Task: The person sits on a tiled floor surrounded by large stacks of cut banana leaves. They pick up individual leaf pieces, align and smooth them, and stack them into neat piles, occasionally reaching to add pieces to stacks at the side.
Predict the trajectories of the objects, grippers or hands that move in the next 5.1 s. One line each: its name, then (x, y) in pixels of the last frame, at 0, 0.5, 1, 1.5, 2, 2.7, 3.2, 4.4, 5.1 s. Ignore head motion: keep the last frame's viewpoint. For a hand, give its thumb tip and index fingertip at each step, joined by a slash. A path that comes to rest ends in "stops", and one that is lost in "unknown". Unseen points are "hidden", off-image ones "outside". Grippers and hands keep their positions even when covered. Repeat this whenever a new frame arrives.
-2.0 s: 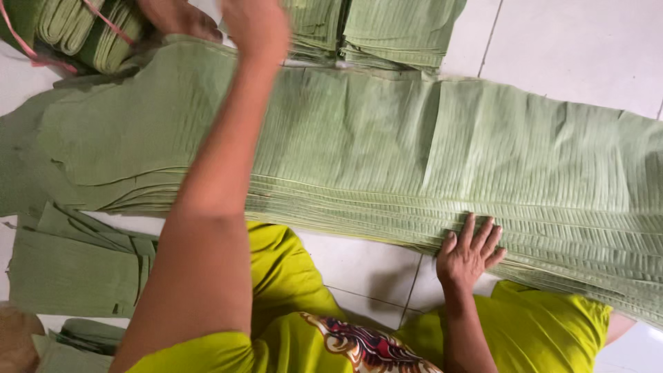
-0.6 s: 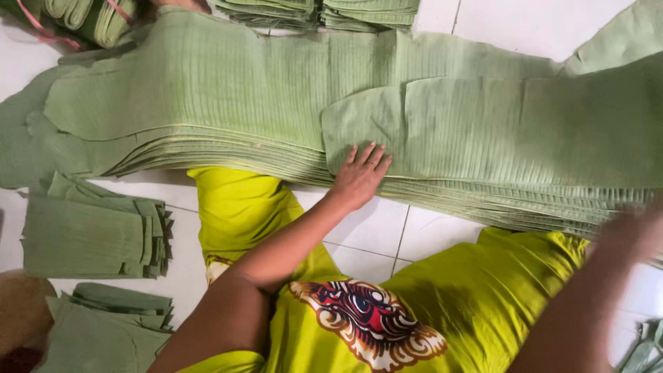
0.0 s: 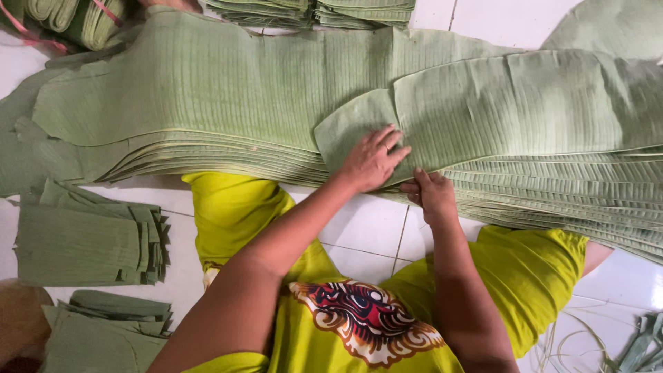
long banana leaf: (497, 109) (521, 118) (590, 161) (486, 105) (481, 108) (495, 104) (477, 129) (435, 103) (469, 151)
stack of torn banana leaf squares: hidden hidden hidden hidden hidden (355, 137) (364, 166) (343, 152) (350, 146)
left hand: (395, 167)/(406, 149) (391, 163)/(400, 146) (385, 157)/(389, 121) (387, 137)/(387, 109) (387, 156)/(394, 133) (404, 175)/(415, 159) (372, 106)/(361, 72) (395, 169)/(404, 153) (403, 134)/(394, 102)
right hand: (422, 168)/(417, 174) (418, 189)/(410, 188) (573, 254)/(551, 251) (350, 208)/(346, 210) (481, 274)/(484, 271) (441, 177)/(437, 186) (415, 235)/(411, 238) (446, 156)/(441, 160) (469, 225)/(467, 220)

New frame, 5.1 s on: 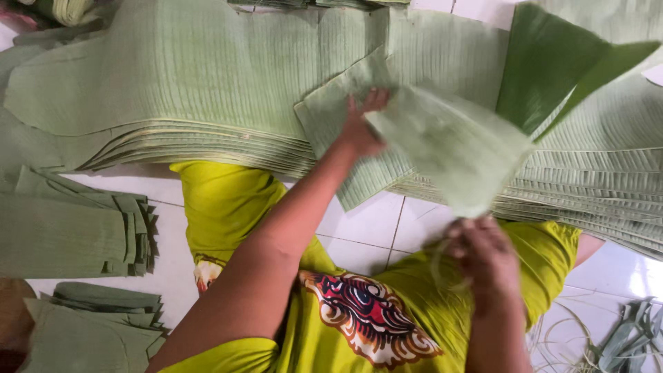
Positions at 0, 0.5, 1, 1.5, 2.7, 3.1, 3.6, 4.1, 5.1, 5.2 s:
long banana leaf: (471, 145) (475, 87) (492, 78) (498, 71) (461, 94) (460, 91) (445, 96) (444, 103) (463, 143) (453, 148)
stack of torn banana leaf squares: (347, 135) (349, 136) (355, 134) (354, 124) (331, 141) (331, 141) (335, 144) (339, 146) (344, 130) (344, 136)
left hand: (402, 124)/(395, 89) (386, 119)/(384, 87) (386, 141)/(385, 112) (395, 160)/(409, 142) (135, 82)/(148, 67) (33, 211)/outside (391, 142)/(399, 112) (379, 142)/(387, 115) (380, 123)/(388, 81) (378, 95)/(372, 54)
right hand: (467, 222)/(465, 217) (359, 211)/(357, 216) (469, 248)/(471, 233) (438, 151)/(437, 159) (391, 242)/(384, 234) (388, 206)/(375, 207) (339, 217)/(343, 223) (474, 256)/(481, 254) (439, 244)/(436, 253) (413, 246)/(411, 256)

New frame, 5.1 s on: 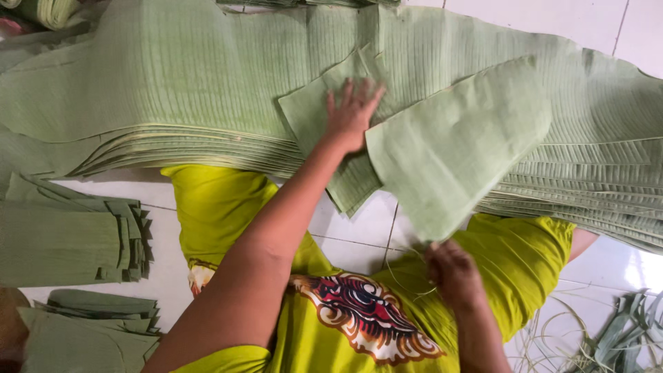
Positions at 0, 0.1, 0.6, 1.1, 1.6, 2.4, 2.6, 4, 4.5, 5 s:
long banana leaf: (456, 140) (446, 145) (397, 111) (393, 108) (432, 102) (474, 139) (411, 148) hidden hidden hidden
stack of torn banana leaf squares: (337, 130) (337, 135) (325, 120) (331, 126) (347, 128) (364, 139) (350, 137) (354, 130) (346, 128) (383, 121)
left hand: (373, 121)/(380, 79) (370, 93)/(363, 52) (380, 139)/(386, 113) (387, 152)/(400, 135) (394, 152)/(403, 131) (345, 64)/(345, 51) (327, 60)/(331, 53) (333, 157)/(324, 153) (333, 173)/(330, 177) (341, 165)/(337, 156)
right hand: (434, 241)/(431, 250) (408, 243)/(407, 254) (374, 231)/(369, 229) (440, 166)/(434, 165) (444, 161)/(442, 164) (463, 186)/(453, 180) (391, 206)/(381, 212) (580, 258)/(597, 252) (392, 131)/(402, 117) (415, 152)/(416, 140)

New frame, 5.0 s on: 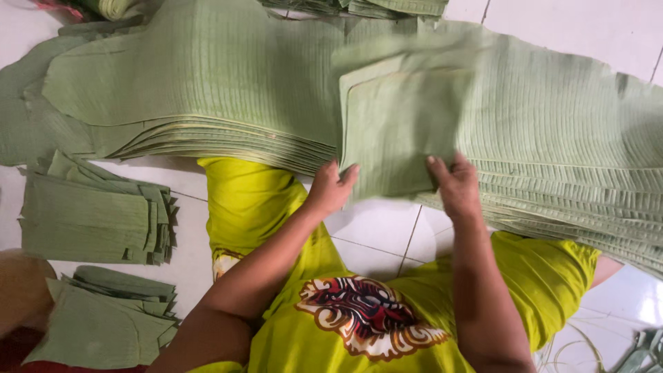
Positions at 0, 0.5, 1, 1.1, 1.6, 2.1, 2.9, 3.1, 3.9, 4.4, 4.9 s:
stack of torn banana leaf squares: (402, 130) (455, 131) (408, 154) (414, 150) (460, 160) (515, 121) outside outside outside stops
left hand: (357, 169)/(354, 160) (361, 154)/(363, 136) (361, 168)/(356, 144) (358, 155)/(354, 128) (342, 21)/outside outside outside outside outside (419, 50)/(421, 6) (374, 38)/(399, 13)
right hand: (432, 162)/(434, 150) (436, 165)/(442, 153) (427, 186)/(431, 174) (438, 184)/(444, 174) (484, 198)/(490, 196) (541, 177)/(543, 177) outside outside outside (456, 4)/(464, 2) (460, 141)/(458, 131)

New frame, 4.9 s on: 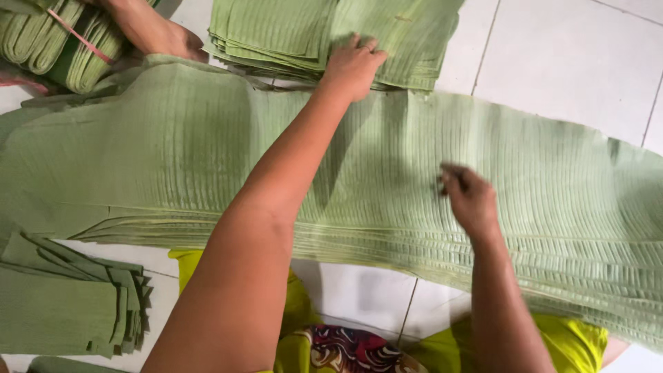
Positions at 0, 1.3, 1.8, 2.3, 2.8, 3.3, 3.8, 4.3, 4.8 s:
long banana leaf: (363, 161) (508, 167) (494, 159) (510, 200) (497, 178) (500, 170) (563, 217) (493, 172) (496, 165)
square banana leaf piece: (396, 31) (380, 37) (380, 37) (380, 37) (380, 37) (380, 37) hidden hidden hidden
left hand: (359, 75)/(382, 52) (370, 186)/(386, 171) (365, 167)/(367, 153) (359, 165)/(354, 134) (361, 147)/(356, 125) (388, 185)/(399, 165) (393, 187)/(394, 158) (383, 162)/(382, 139) (395, 192)/(407, 174)
right hand: (448, 176)/(444, 165) (621, 275)/(632, 281) (439, 189)/(435, 193) (437, 247)/(429, 240) (393, 212)/(386, 215) (452, 211)/(448, 209) (521, 276)/(512, 279) (371, 212)/(367, 215) (458, 205)/(454, 206)

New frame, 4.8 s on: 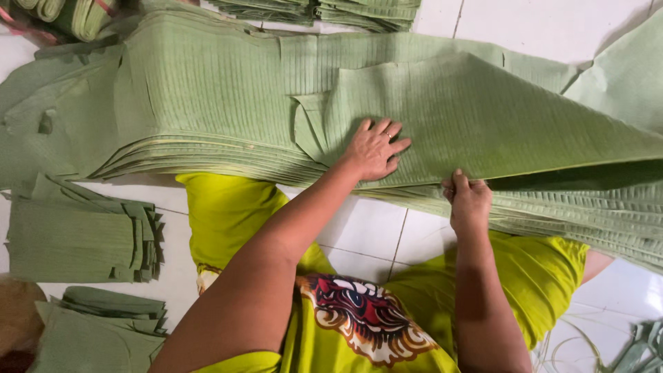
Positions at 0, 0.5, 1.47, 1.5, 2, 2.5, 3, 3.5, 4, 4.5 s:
long banana leaf: (497, 124) (574, 181) (489, 104) (489, 103) (528, 125) (500, 104) (475, 94) (502, 101) (530, 151) (448, 105)
left hand: (395, 160)/(407, 141) (400, 160)/(402, 131) (395, 158)/(407, 140) (395, 159)/(407, 141) (394, 158)/(391, 131) (349, 98)/(347, 83) (391, 155)/(402, 134) (396, 158)/(397, 133) (388, 148)/(392, 122) (395, 152)/(407, 133)
right hand: (460, 170)/(457, 172) (543, 236)/(532, 237) (449, 175)/(444, 174) (459, 174)/(455, 172) (476, 224)/(466, 226) (424, 205)/(420, 212) (425, 176)/(415, 179) (457, 179)/(454, 174) (517, 243)/(512, 239) (377, 195)/(372, 199)

